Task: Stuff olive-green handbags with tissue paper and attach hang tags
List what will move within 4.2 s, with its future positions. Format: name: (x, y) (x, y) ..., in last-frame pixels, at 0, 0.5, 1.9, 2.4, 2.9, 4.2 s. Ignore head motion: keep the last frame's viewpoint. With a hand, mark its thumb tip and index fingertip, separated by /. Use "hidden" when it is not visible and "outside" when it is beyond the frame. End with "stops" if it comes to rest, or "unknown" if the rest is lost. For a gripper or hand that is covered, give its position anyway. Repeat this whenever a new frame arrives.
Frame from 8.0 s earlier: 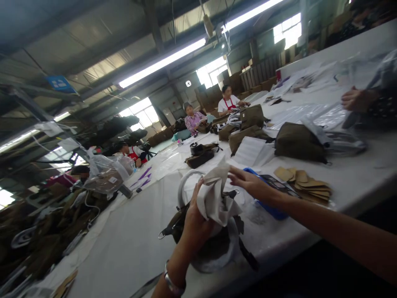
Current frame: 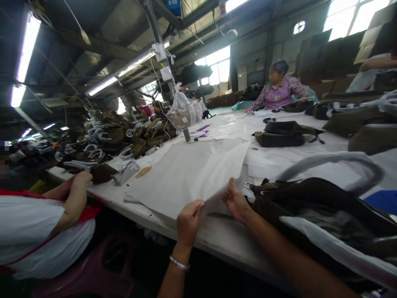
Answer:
white tissue paper sheet: (192, 178) (199, 216) hidden (325, 179) (329, 161) (350, 189)
left hand: (201, 205)/(204, 202) (187, 215)/(187, 212) (236, 232)/(242, 215) unknown
right hand: (229, 177)/(218, 181) (230, 225)/(227, 228) unknown

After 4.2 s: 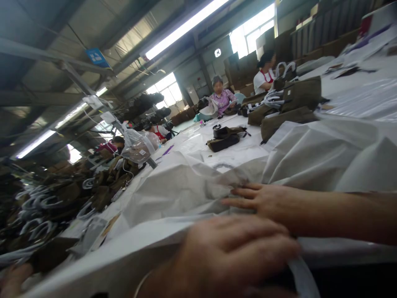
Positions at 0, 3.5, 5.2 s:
white tissue paper sheet: (230, 186) (239, 205) (220, 190)
left hand: (265, 246)/(268, 212) (215, 206)/(228, 207) (213, 237)/(226, 216)
right hand: (251, 231)/(234, 227) (245, 197)/(243, 197) (217, 216)/(201, 186)

